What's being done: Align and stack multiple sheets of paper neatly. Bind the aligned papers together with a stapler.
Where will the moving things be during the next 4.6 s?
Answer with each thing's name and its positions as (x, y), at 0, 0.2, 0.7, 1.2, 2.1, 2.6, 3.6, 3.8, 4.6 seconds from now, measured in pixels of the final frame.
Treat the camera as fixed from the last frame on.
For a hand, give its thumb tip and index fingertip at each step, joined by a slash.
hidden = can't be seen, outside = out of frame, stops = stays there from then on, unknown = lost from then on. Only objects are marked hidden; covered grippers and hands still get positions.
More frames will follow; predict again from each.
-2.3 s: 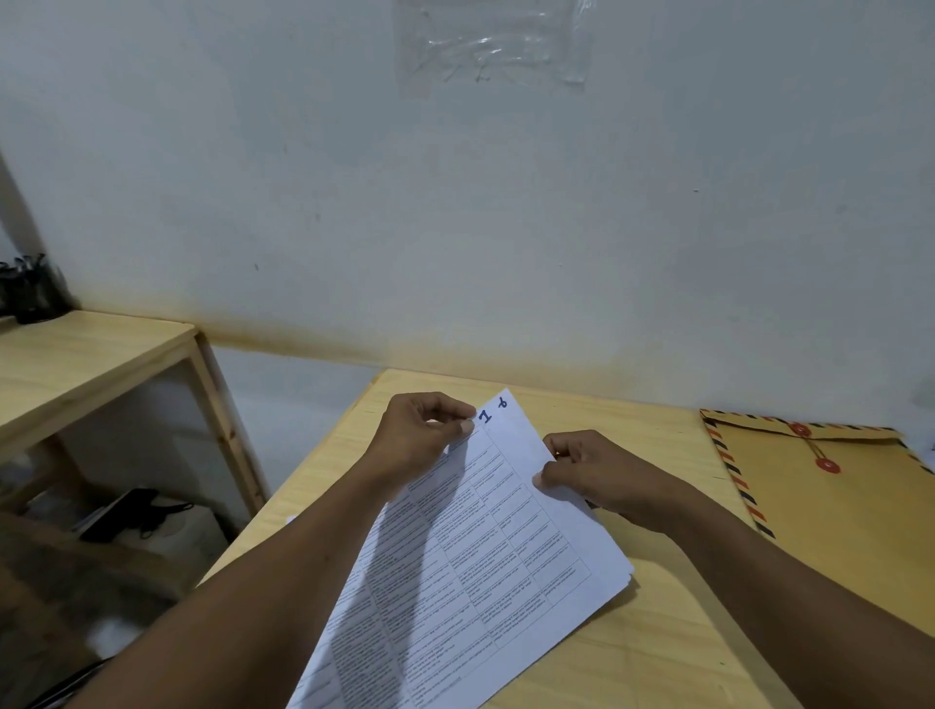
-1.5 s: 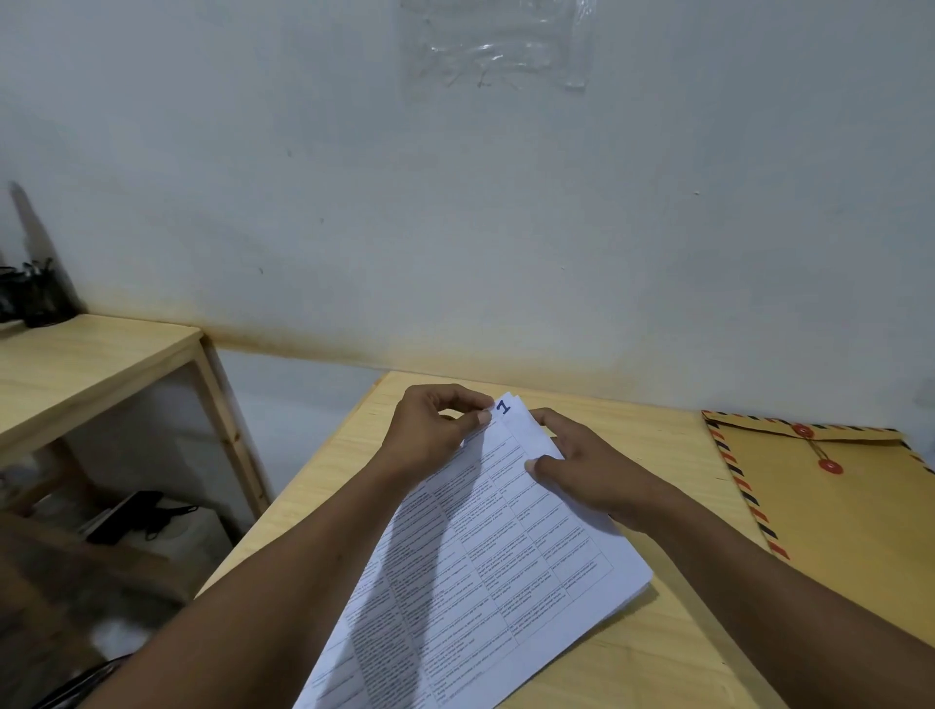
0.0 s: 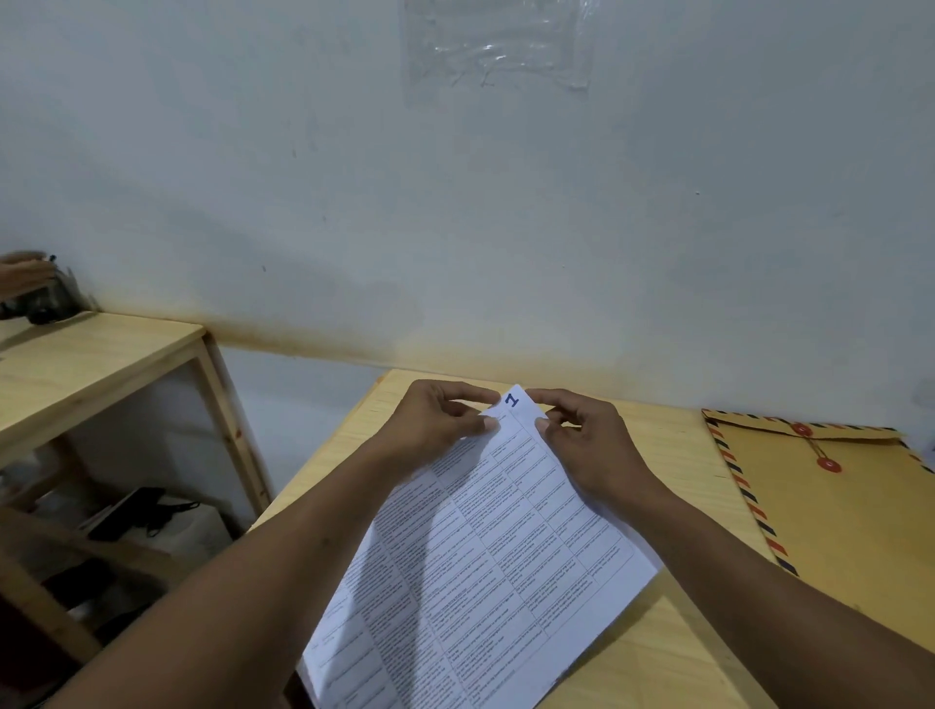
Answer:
stack of printed white paper: (470, 573) (476, 574) (492, 574) (489, 571) (504, 568) (539, 580) (620, 578) (639, 594) (670, 631)
left hand: (496, 422)/(499, 401) (492, 425)/(500, 397) (506, 423)/(515, 398) (503, 406)/(509, 389) (520, 410)/(523, 387) (560, 414)/(565, 405) (665, 411)/(683, 418) (698, 424)/(717, 431) (742, 463)/(760, 445)
right hand: (540, 415)/(518, 391) (548, 419)/(523, 390) (561, 418)/(546, 400) (561, 415)/(542, 388) (580, 410)/(562, 393) (624, 424)/(603, 406) (739, 460)/(716, 418) (783, 483)/(753, 438) outside

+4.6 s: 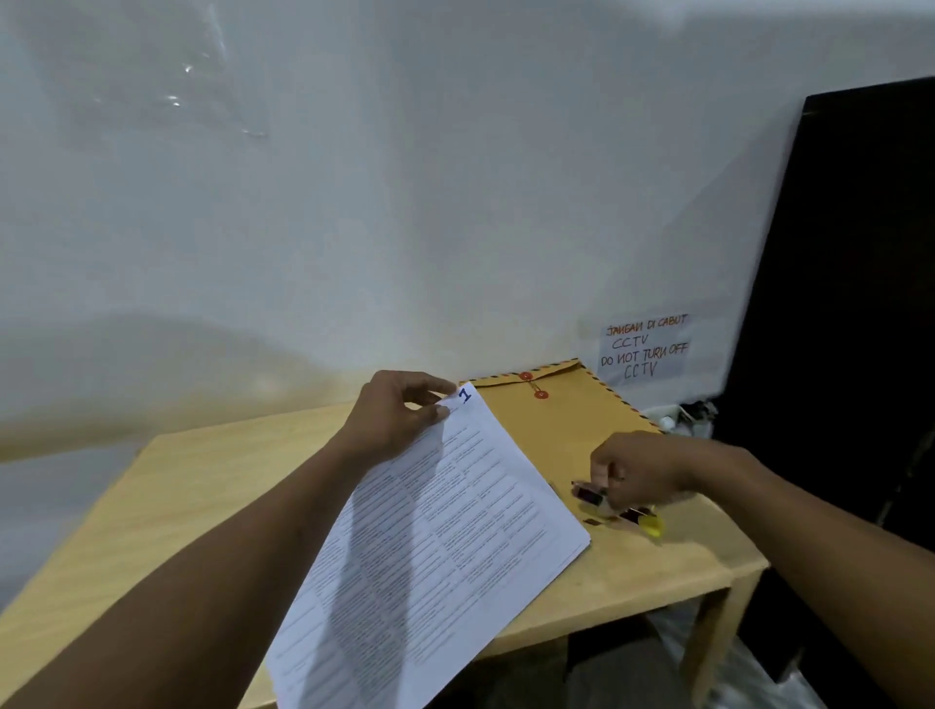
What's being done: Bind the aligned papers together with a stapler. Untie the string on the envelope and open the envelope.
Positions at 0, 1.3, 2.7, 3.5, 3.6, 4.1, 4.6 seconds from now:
stack of printed white paper: (424, 556) (315, 553) (296, 571) (352, 555) (354, 552) (334, 521) (334, 521)
small silver and yellow stapler: (617, 509) (370, 392) (395, 415) (373, 426) (371, 425) (356, 431) (356, 431)
brown string-tie envelope with striped border: (573, 436) (573, 436) (573, 436) (573, 436) (573, 436) (573, 436) (573, 467)
left hand: (445, 408)/(455, 391) (316, 409)/(319, 388) (239, 462)/(243, 456) (261, 477)/(275, 469) (257, 471)/(269, 462) (397, 423)/(394, 404) (508, 455)/(493, 435)
right hand: (608, 509)/(605, 493) (351, 380)/(352, 384) (381, 419)/(375, 401) (353, 424)/(350, 414) (353, 419)/(351, 403) (499, 435)/(506, 419) (527, 457)/(530, 436)

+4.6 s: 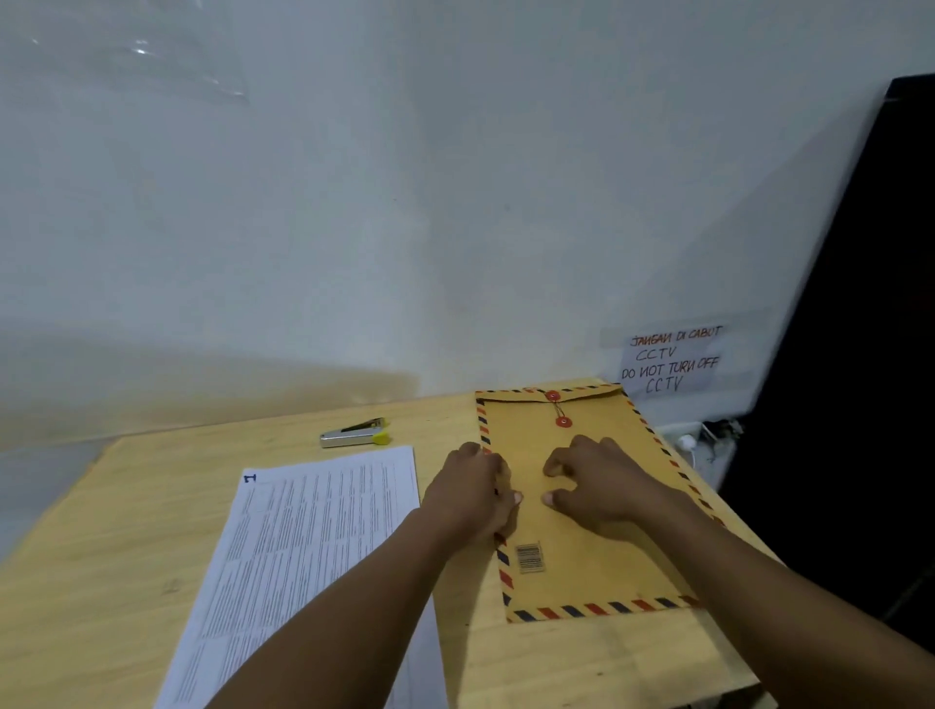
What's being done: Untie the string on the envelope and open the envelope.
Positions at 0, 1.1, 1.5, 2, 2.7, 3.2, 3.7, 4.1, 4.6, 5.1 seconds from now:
brown string-tie envelope with striped border: (587, 494) (587, 537) (588, 537) (590, 536) (595, 534) (591, 535) (599, 536) (598, 536) (593, 541) (594, 543)
left hand: (520, 491)/(502, 464) (512, 459)/(498, 432) (512, 459)/(497, 432) (513, 459)/(496, 433) (512, 457)/(494, 434) (513, 459)/(498, 435) (511, 457)/(496, 436) (511, 458)/(495, 436) (510, 461)/(496, 438) (493, 455)/(486, 425)
right hand: (542, 495)/(545, 466) (514, 417)/(520, 408) (525, 412)/(519, 415) (527, 400)/(516, 404) (546, 467)/(568, 466) (504, 361)/(501, 369) (552, 446)/(577, 452) (567, 448)/(587, 448) (493, 375)/(494, 389) (521, 431)/(519, 402)

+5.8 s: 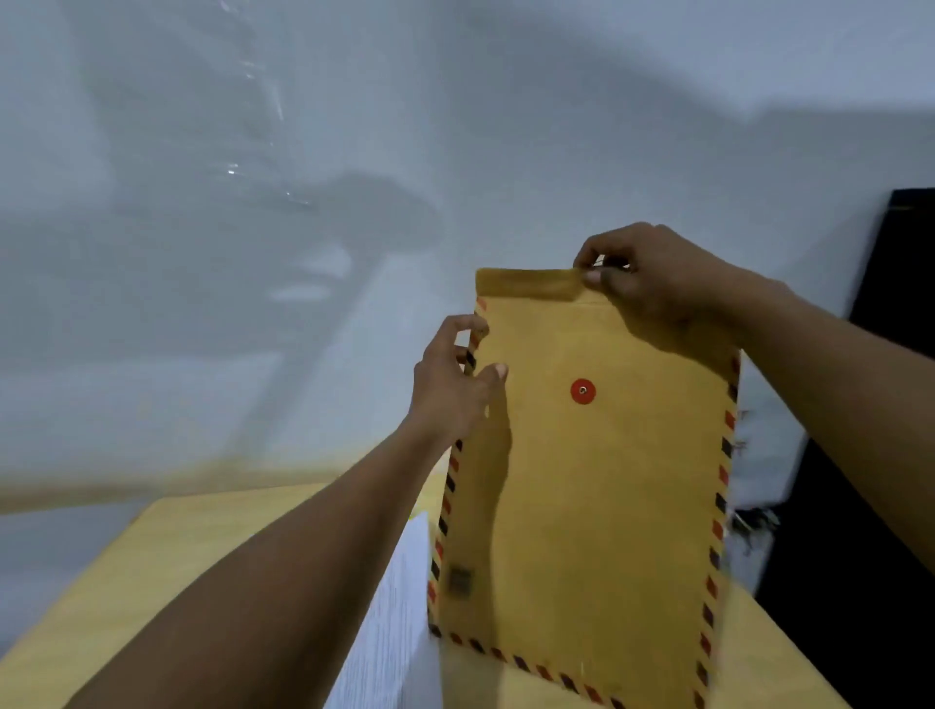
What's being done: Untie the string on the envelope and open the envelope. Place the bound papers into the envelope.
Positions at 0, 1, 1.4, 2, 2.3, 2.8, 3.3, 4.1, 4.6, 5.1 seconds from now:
stack of printed white paper: (392, 621) (392, 621) (392, 621) (392, 621) (323, 690) outside outside (302, 548) (280, 528) (250, 537)
brown string-tie envelope with striped border: (584, 482) (112, 511) (41, 630) (25, 641) (16, 648) (24, 652) (11, 652) (32, 626) (28, 630) (35, 632)
left hand: (503, 362)/(486, 328) (278, 431)/(247, 443) (93, 551)/(105, 541) (174, 627)/(130, 558) (170, 642)/(130, 562) (185, 638)/(151, 564) (158, 643)/(128, 571) (103, 624)/(99, 571) (158, 651)/(137, 556) (215, 643)/(187, 546)
right hand: (587, 270)/(573, 271) (315, 432)/(313, 420) (215, 537)/(201, 533) (227, 569)/(222, 566) (322, 547)/(332, 530) (354, 613)/(379, 554) (386, 579)/(398, 567) (427, 491)/(417, 497) (406, 446)/(407, 448) (371, 462)/(370, 463)

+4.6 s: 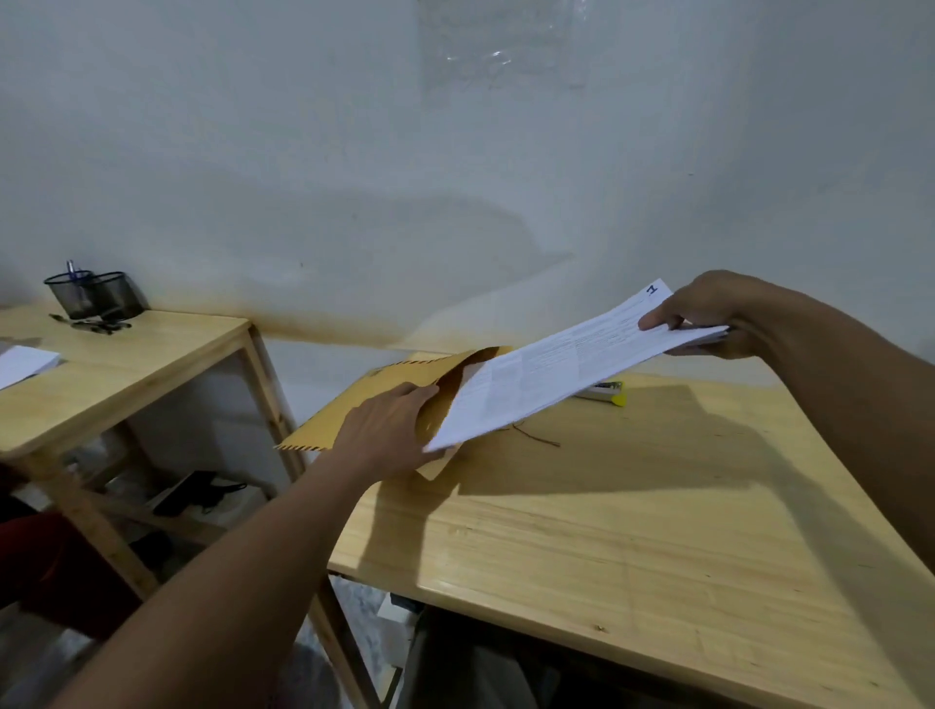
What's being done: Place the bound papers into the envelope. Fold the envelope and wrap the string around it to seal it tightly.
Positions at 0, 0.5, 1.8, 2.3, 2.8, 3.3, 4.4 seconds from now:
stack of printed white paper: (562, 365) (541, 367) (511, 382) hidden hidden hidden hidden
brown string-tie envelope with striped border: (383, 405) (390, 406) (425, 397) (454, 419) (484, 442) (489, 444) (494, 447)
left hand: (451, 442)/(434, 380) (489, 447)/(467, 380) (520, 452)/(506, 372) (532, 484)/(516, 481) (495, 524)/(487, 530) (478, 534)/(470, 453) (522, 503)/(470, 464)
right hand: (659, 330)/(662, 331) (624, 339)/(618, 342) (516, 378)/(552, 361) (552, 427)/(573, 446) (516, 422)/(532, 432) (481, 479)/(489, 472) (484, 465)/(496, 462)

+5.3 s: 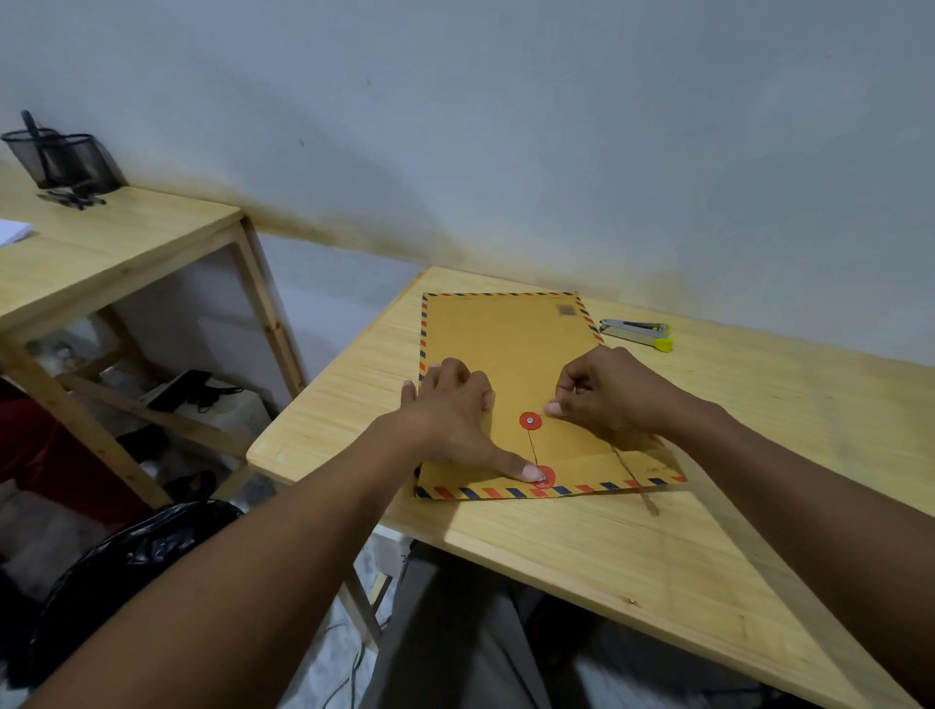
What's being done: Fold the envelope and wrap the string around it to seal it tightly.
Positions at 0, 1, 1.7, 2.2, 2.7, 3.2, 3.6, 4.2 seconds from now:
left hand: (539, 473)/(488, 415) (500, 500)/(488, 415) (506, 483)/(493, 408) (555, 454)/(491, 405) (555, 456)/(491, 401) (540, 484)/(489, 419) (537, 491)/(490, 423) (498, 500)/(486, 425)
right hand: (543, 407)/(557, 407) (516, 454)/(523, 466) (511, 403)/(518, 401) (509, 402)/(516, 401) (515, 399)/(523, 399) (561, 430)/(553, 434) (565, 484)/(555, 472) (508, 454)/(509, 458)

